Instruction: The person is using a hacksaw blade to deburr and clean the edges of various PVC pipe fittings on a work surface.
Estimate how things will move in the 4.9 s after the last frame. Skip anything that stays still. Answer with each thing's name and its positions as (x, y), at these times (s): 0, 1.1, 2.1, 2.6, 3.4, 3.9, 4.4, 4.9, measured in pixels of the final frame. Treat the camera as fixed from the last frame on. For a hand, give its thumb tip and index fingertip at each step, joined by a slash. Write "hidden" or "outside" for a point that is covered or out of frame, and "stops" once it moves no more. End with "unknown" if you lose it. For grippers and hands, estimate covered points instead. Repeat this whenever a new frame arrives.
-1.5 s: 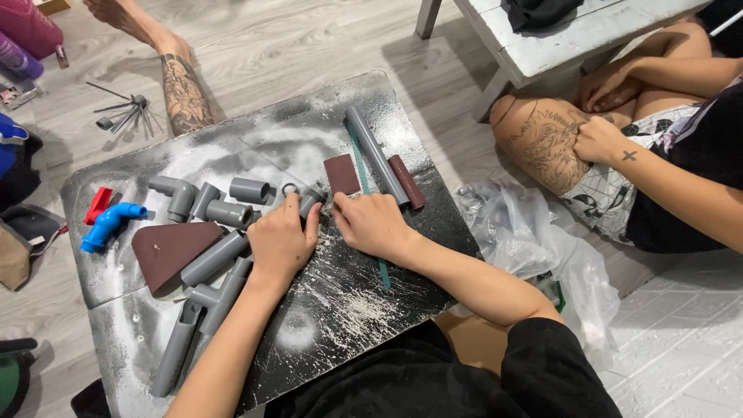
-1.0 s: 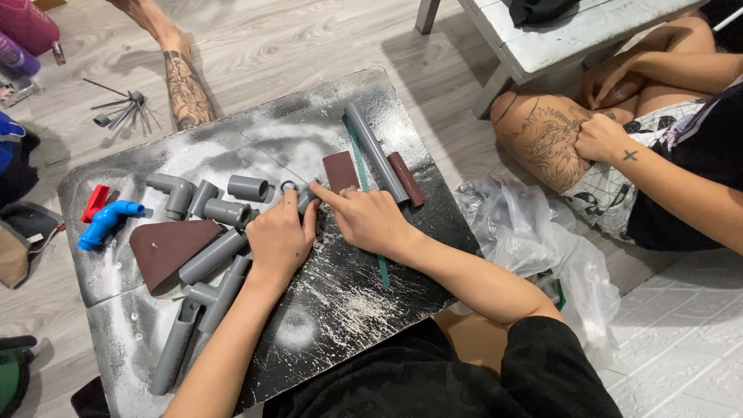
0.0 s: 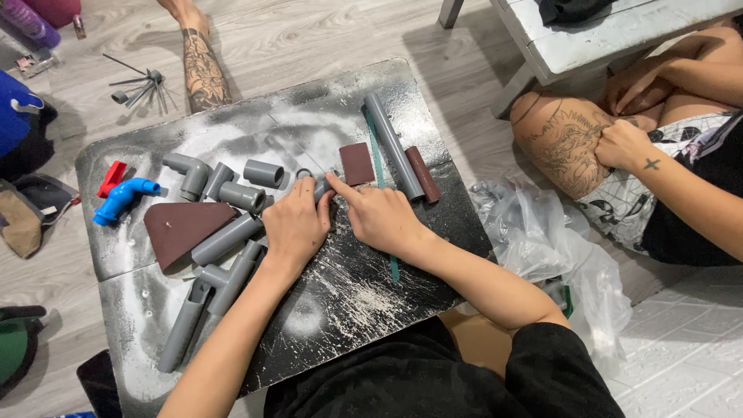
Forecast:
hacksaw blade with black handle: (318, 167) (312, 156) (307, 167) (320, 168) (335, 180) (323, 172) (318, 172) (325, 173)
left hand: (330, 191)/(314, 190) (329, 191)/(308, 186) (316, 185)/(304, 179) (329, 186)/(312, 181) (329, 186)/(314, 186) (334, 188)/(318, 186) (338, 192)/(317, 183) (340, 193)/(319, 182)
right hand: (357, 201)/(331, 171) (349, 193)/(321, 165) (356, 207)/(323, 179) (360, 217)/(337, 180) (370, 223)/(385, 228) (372, 222)/(343, 188) stops

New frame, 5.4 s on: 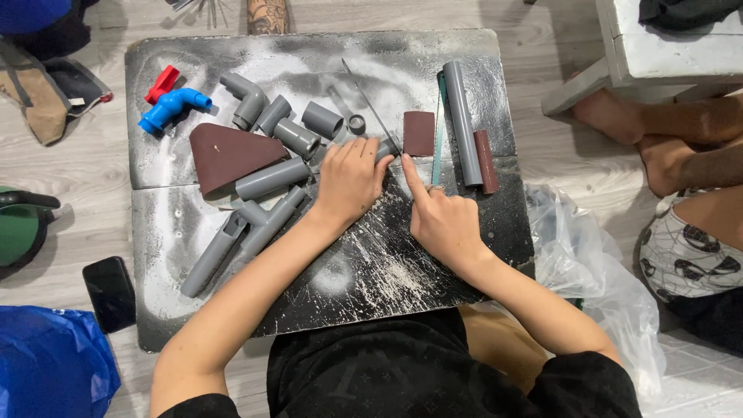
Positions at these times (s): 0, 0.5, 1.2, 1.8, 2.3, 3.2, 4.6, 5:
hacksaw blade with black handle: (387, 131) (385, 131) (396, 152) (392, 144) (397, 153) (389, 141) (382, 135) (385, 130)
right hand: (424, 198)/(403, 154) (421, 197)/(400, 152) (431, 217)/(412, 170) (424, 201)/(402, 157) (432, 223)/(411, 176) (419, 198)/(401, 153) (413, 183)/(394, 140) (407, 128)/(404, 127)

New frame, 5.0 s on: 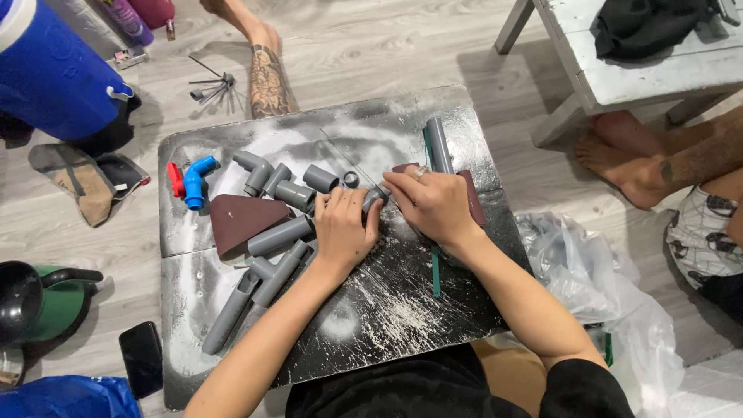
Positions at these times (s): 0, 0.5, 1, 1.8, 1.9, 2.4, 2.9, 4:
right hand: (390, 178)/(388, 178) (384, 188)/(384, 174) (379, 186)/(386, 164) (375, 189)/(385, 166) (374, 191)/(385, 166) (371, 196)/(382, 172) (370, 195)/(378, 178) (377, 192)/(376, 189)

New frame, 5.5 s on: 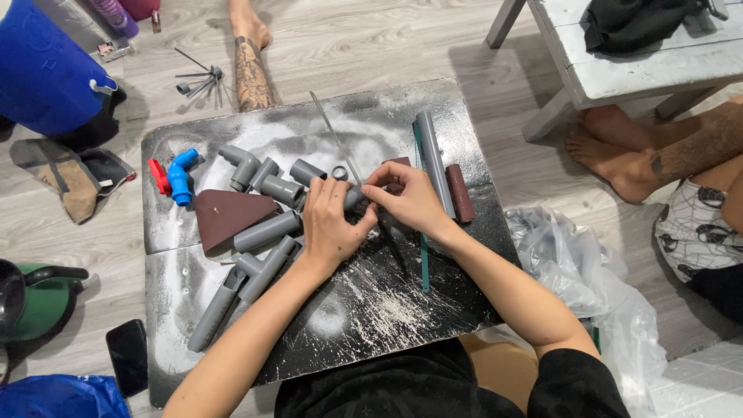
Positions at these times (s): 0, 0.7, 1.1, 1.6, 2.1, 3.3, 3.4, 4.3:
right hand: (365, 192)/(368, 186) (363, 194)/(368, 186) (361, 197)/(374, 180) (364, 194)/(375, 173) (369, 189)/(377, 171) (386, 184)/(383, 166) (384, 174)/(384, 161) (371, 186)/(376, 188)

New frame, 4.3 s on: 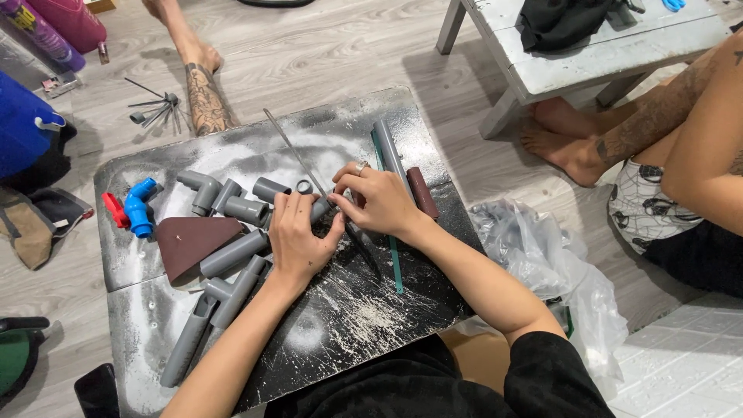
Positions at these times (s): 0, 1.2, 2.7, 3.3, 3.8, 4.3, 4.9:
right hand: (335, 195)/(340, 196) (346, 183)/(347, 180) (359, 191)/(330, 178) (337, 189)/(331, 181) (337, 195)/(337, 193) (348, 174)/(344, 174) (340, 186)/(336, 188)

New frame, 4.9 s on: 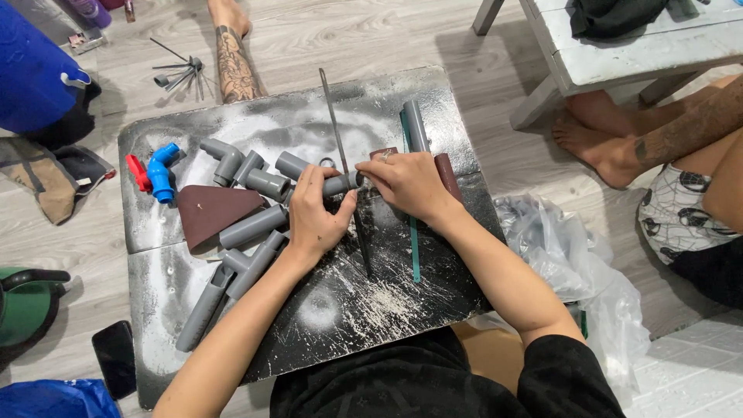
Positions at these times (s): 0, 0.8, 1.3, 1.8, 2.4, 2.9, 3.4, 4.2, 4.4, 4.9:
hacksaw blade with black handle: (346, 173) (348, 175) (348, 175) (349, 176) (349, 175) (349, 174) (350, 176) (309, 165) (295, 163) (302, 155)
short gray PVC pipe: (338, 183) (340, 184) (339, 184) (341, 186) (341, 186) (340, 184) (341, 185) (320, 182) (317, 175) (322, 169)
left hand: (354, 193)/(339, 179) (356, 193)/(340, 181) (355, 193)/(339, 180) (357, 194)/(341, 181) (357, 194)/(341, 181) (356, 192)/(340, 179) (358, 193)/(340, 180) (345, 189)/(321, 171) (331, 186)/(321, 167) (334, 176)/(322, 165)
right hand: (367, 168)/(363, 169) (370, 164)/(368, 162) (374, 176)/(359, 168) (366, 176)/(363, 172) (366, 175)/(364, 172) (365, 172)/(363, 171) (375, 156)/(377, 167) (353, 224)/(376, 216) (349, 202)/(378, 212) (354, 186)/(362, 189)

